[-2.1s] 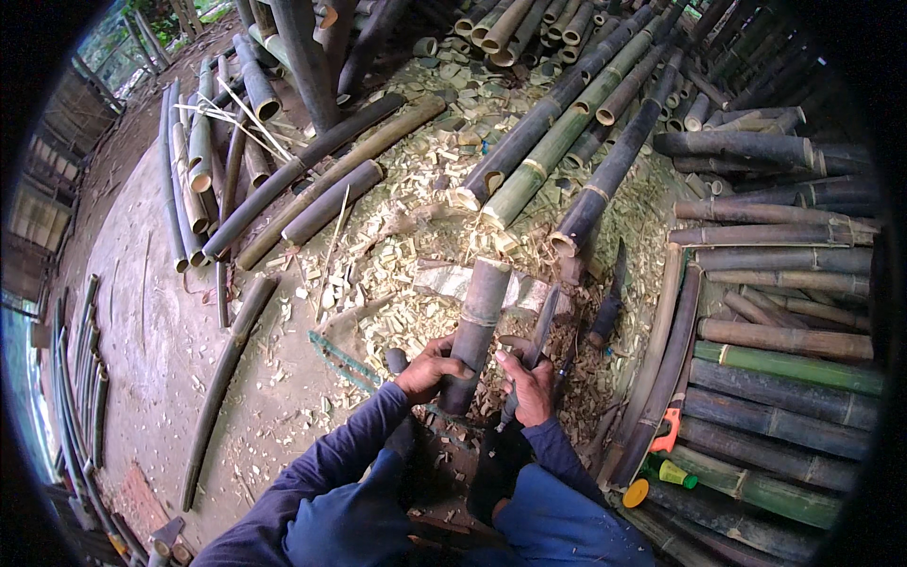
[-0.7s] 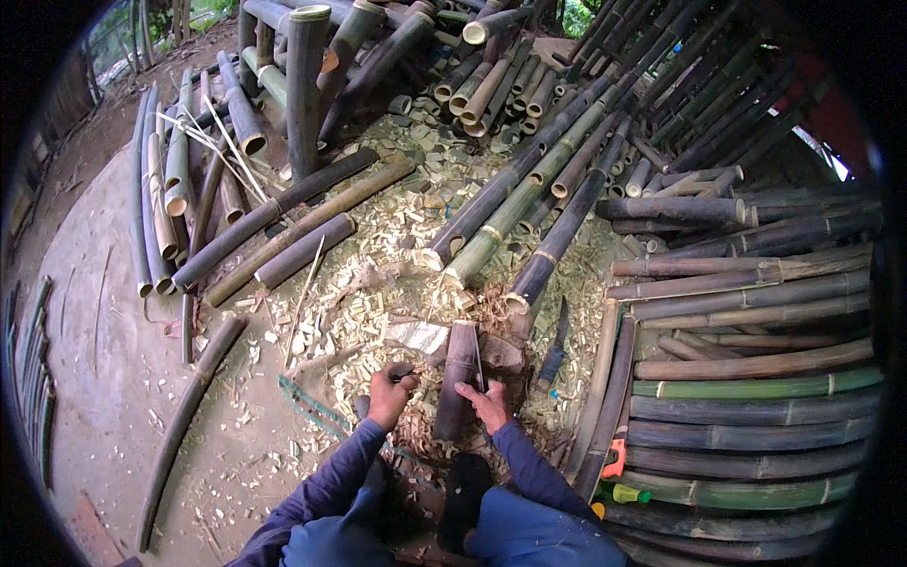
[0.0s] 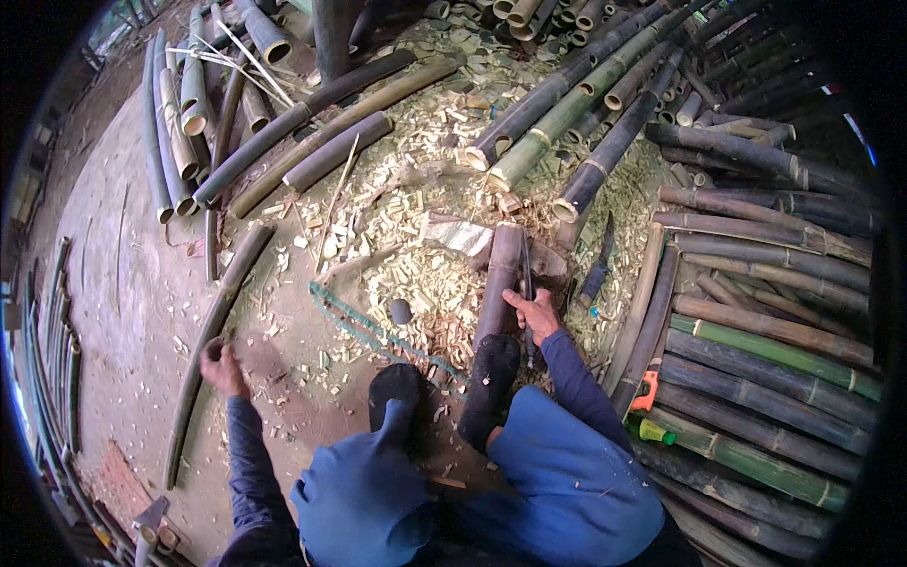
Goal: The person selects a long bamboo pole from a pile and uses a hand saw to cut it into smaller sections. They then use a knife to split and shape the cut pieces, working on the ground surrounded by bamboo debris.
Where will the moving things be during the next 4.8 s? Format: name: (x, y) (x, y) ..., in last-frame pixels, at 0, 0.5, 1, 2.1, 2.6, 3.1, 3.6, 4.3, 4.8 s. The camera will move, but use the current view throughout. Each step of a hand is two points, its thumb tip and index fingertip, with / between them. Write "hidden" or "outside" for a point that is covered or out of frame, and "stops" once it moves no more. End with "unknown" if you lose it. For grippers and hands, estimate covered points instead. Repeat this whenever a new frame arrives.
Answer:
long bamboo pole: (207, 347) (210, 328) (385, 243) (333, 66) (393, 90) (661, 355) (647, 375) (641, 368) (647, 353)
slim knife with dark handle: (527, 291) (542, 295) (590, 288) (552, 311) (527, 302) (539, 293) (551, 284) (554, 334) (554, 334)
left hand: (228, 345)/(221, 336) (194, 374)/(184, 357) (325, 289)/(327, 247) (427, 228)/(407, 195) (440, 195)/(402, 158) (679, 383)/(699, 322) (683, 407)/(696, 374) (682, 399)/(687, 371) (686, 379)/(689, 353)
right hand: (508, 293)/(523, 299) (523, 292)/(531, 300) (591, 261)/(578, 257) (537, 310)/(526, 298) (507, 329)/(505, 319) (532, 325)/(541, 293) (518, 316)/(525, 283) (574, 311)/(574, 305) (567, 309)/(571, 305)

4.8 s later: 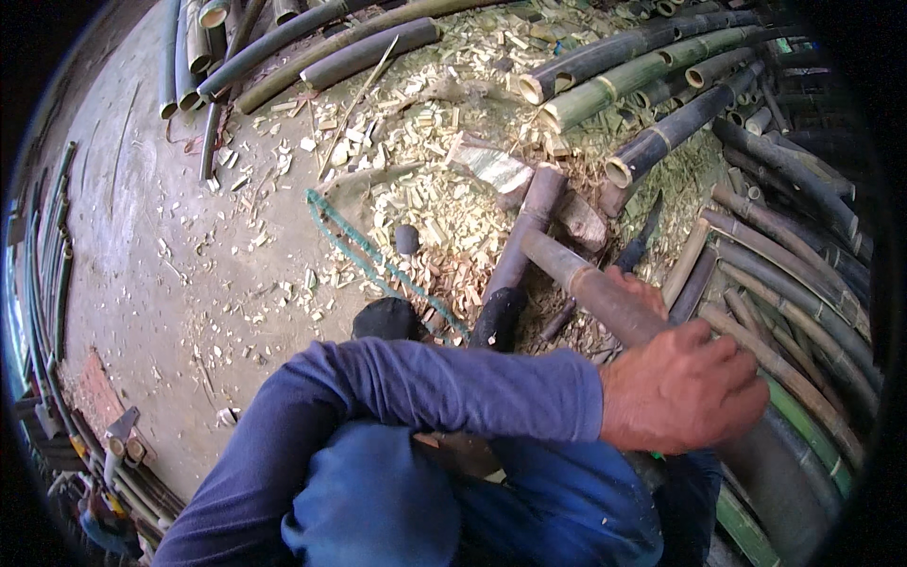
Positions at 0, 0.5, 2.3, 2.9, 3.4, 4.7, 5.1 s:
long bamboo pole: (694, 376) outside (362, 117) stops
broad-bladed machete: hidden (659, 288) (504, 203) (509, 205) (508, 205) (489, 205) (533, 141)
wooden club mallet: hidden hidden (653, 207) (724, 262) (670, 144) (570, 216) (627, 321)
left hand: (721, 419)/(736, 390) (471, 45)/(457, 8) (486, 198)/(451, 182) (477, 200)/(453, 180) (479, 206)/(447, 177) (484, 212)/(452, 194) (501, 142)/(489, 124)
right hand: (595, 279)/(601, 276) (643, 314)/(640, 312) (661, 231)/(643, 226) (697, 314)/(703, 273) (652, 229)/(674, 172) (558, 276)/(581, 242) (590, 337)/(625, 340)

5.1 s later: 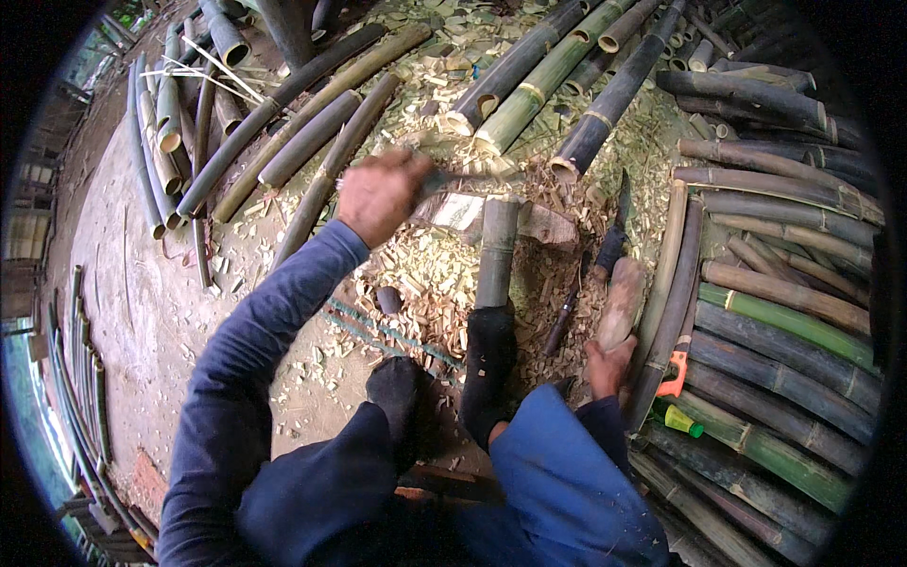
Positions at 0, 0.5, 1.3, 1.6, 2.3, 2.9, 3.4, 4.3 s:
short bamboo section: (496, 264) (451, 234) (483, 254) (485, 258) (490, 249) stops
broad-bladed machete: (456, 177) (322, 196) (401, 197) (426, 173) (467, 233) (460, 235) (471, 237) (449, 242)
wooden club mallet: (618, 309) (597, 309) (597, 309) (597, 309) (614, 310) (513, 213) (529, 187) (505, 225)
left hand: (427, 190)/(412, 177) (339, 231)/(339, 235) (398, 237)/(389, 246) (412, 210)/(400, 224) (433, 235)/(401, 230) (436, 241)/(402, 233) (441, 244)/(402, 231) (437, 252)/(409, 235)
right hand: (590, 337)/(627, 327) (469, 263)/(481, 226) (469, 288)/(500, 260) (473, 287)/(493, 265) (599, 336)/(603, 327) (537, 270)/(552, 220) (556, 246)/(564, 203) (532, 288)/(539, 245)

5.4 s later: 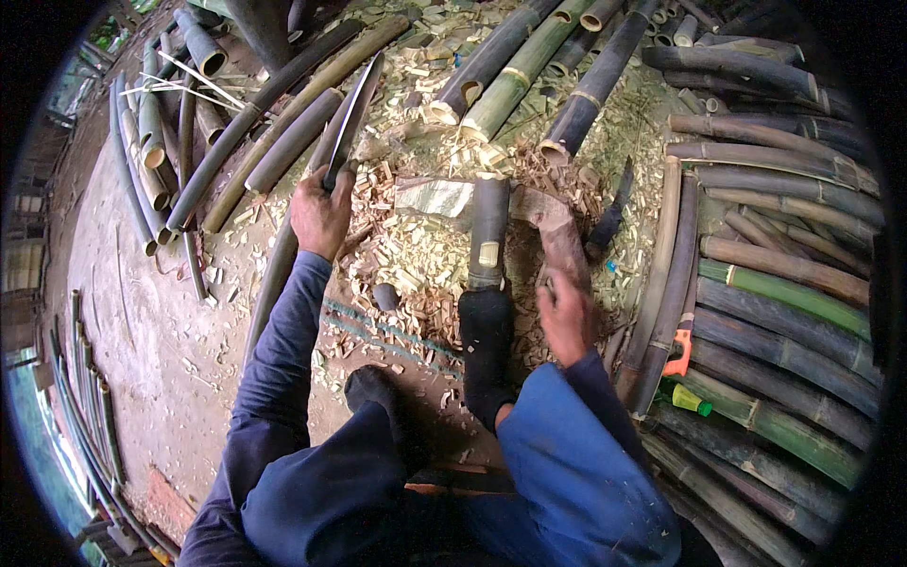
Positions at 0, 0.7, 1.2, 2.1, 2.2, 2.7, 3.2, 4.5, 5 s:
broad-bladed machete: (351, 125) (457, 271) (442, 274) (455, 265) (449, 263) (459, 258) (470, 196) (465, 222) (465, 227)
wooden club mallet: (564, 255) (572, 264) (519, 276) (471, 375) (493, 281) (499, 341) (610, 165) (540, 117) (533, 147)
left hand: (354, 173)/(345, 183) (413, 282)/(406, 262) (402, 283)/(400, 268) (397, 269)/(398, 251) (400, 269)/(402, 250) (399, 262)/(402, 244) (439, 215)/(422, 209) (436, 231)/(399, 221) (436, 236)/(403, 233)
right hand: (540, 289)/(554, 270) (563, 304)/(601, 275) (552, 331)/(559, 268) (533, 290)/(514, 279) (548, 271)/(530, 254) (544, 274)/(522, 256) (589, 230)/(611, 190) (555, 197)/(579, 151) (525, 233)/(545, 190)

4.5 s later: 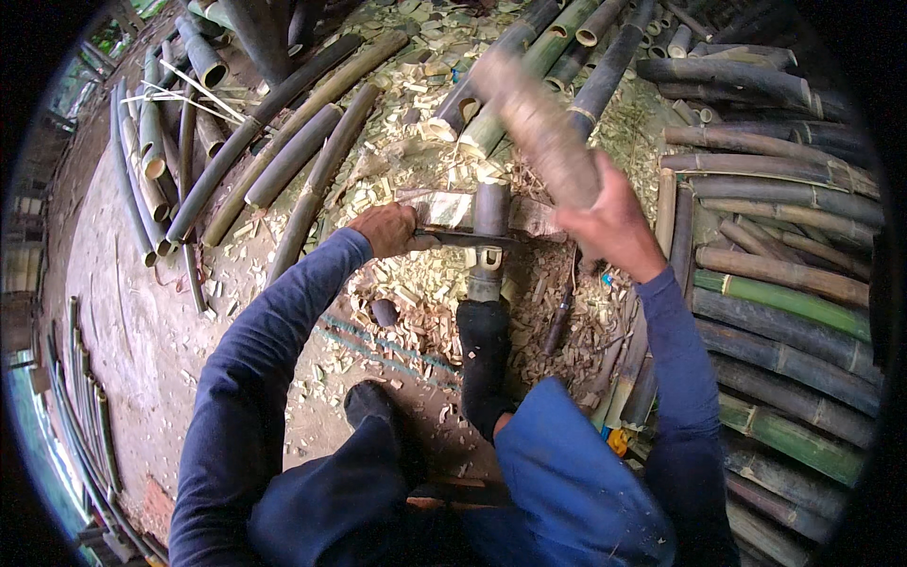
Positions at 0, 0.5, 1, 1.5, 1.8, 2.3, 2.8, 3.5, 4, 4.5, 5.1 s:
broad-bladed machete: (465, 238) (465, 244) (454, 283) (445, 272) (444, 267) (416, 188) (468, 272) (461, 266) (469, 213) (473, 238) (470, 240)
wooden club mallet: (539, 135) (533, 165) (551, 206) (487, 298) (482, 286) (455, 348) (485, 330) (493, 293) (542, 183) (544, 270) (550, 273)
left hand: (436, 247)/(399, 237) (436, 253)/(403, 249) (408, 290)/(406, 269) (390, 277)/(392, 265) (391, 273)/(392, 259) (403, 238)/(398, 241) (406, 276)/(405, 268) (405, 272)/(405, 259) (441, 238)/(429, 231) (448, 247)/(414, 238) (439, 248)/(405, 247)
right hand: (554, 214)/(577, 168) (524, 249)/(543, 206) (551, 268)/(555, 237) (548, 279)/(531, 258) (538, 269)/(522, 259) (529, 317)/(509, 300) (553, 294)/(534, 269) (562, 278)/(539, 255) (570, 250)/(584, 208) (555, 326)/(578, 291) (562, 336)/(579, 303)

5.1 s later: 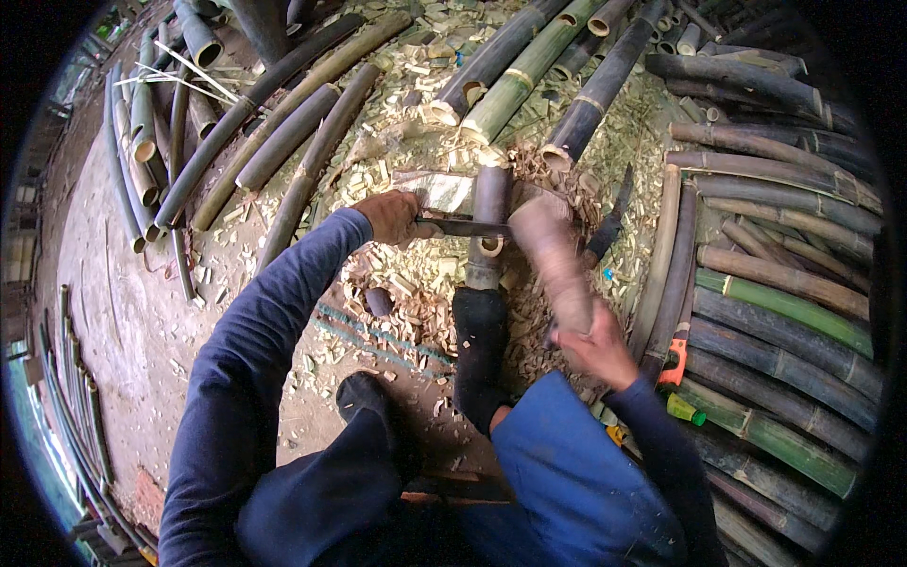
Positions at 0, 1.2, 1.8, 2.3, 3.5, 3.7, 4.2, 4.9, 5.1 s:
broad-bladed machete: (465, 227) (441, 225) (414, 203) (349, 137) stops
wooden club mallet: (554, 265) (505, 221) (582, 199) (628, 247) (636, 257) stops
left hand: (433, 234)/(397, 233) (418, 231)/(406, 214) (385, 215)/(375, 205) (421, 212)/(437, 165) (337, 209)/(334, 186) (236, 88)/(207, 70) (381, 371)/(404, 255) (542, 356)/(584, 316) (538, 342)/(579, 306)
right hand: (559, 328)/(577, 294) (530, 279)/(557, 229) (572, 252)/(582, 234) (634, 269)/(659, 262) (520, 429)/(533, 425) (504, 418)/(514, 412) (542, 411)/(544, 399) (537, 303)/(537, 287) (544, 306)/(540, 292)

